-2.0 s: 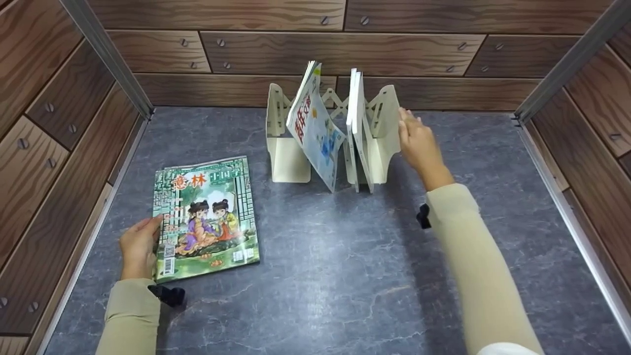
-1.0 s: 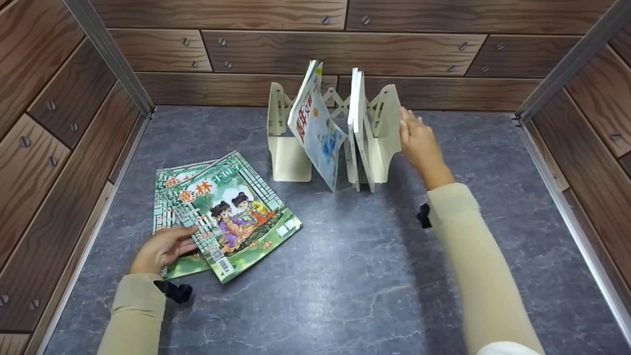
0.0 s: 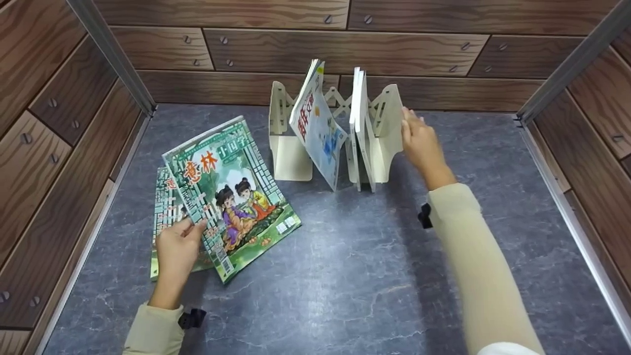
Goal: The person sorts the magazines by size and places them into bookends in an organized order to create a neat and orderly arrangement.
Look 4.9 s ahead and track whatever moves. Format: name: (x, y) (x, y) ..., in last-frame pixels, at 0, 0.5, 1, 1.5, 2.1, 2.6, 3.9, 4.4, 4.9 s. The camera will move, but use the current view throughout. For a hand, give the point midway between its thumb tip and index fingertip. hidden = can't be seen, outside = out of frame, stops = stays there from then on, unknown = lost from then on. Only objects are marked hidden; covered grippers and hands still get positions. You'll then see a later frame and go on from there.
green illustrated magazine: (233, 196) (231, 183) (247, 171) (268, 145) (303, 115) (310, 112) (314, 113) (311, 114) (318, 117)
left hand: (210, 234) (212, 237) (232, 226) (268, 195) (298, 173) (308, 169) (321, 165) stops

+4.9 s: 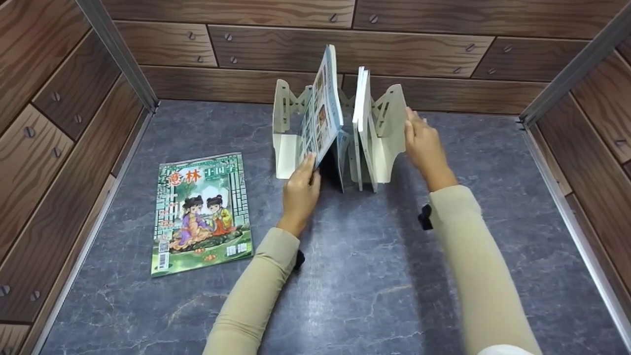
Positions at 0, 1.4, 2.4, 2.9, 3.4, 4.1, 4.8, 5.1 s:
green illustrated magazine: (201, 213) (205, 209) (204, 210) (208, 213) (215, 216) (219, 201) (221, 165) (237, 161)
left hand: (325, 167) (215, 191) (189, 226) (179, 226) (195, 237) (193, 225) (212, 216) (227, 211)

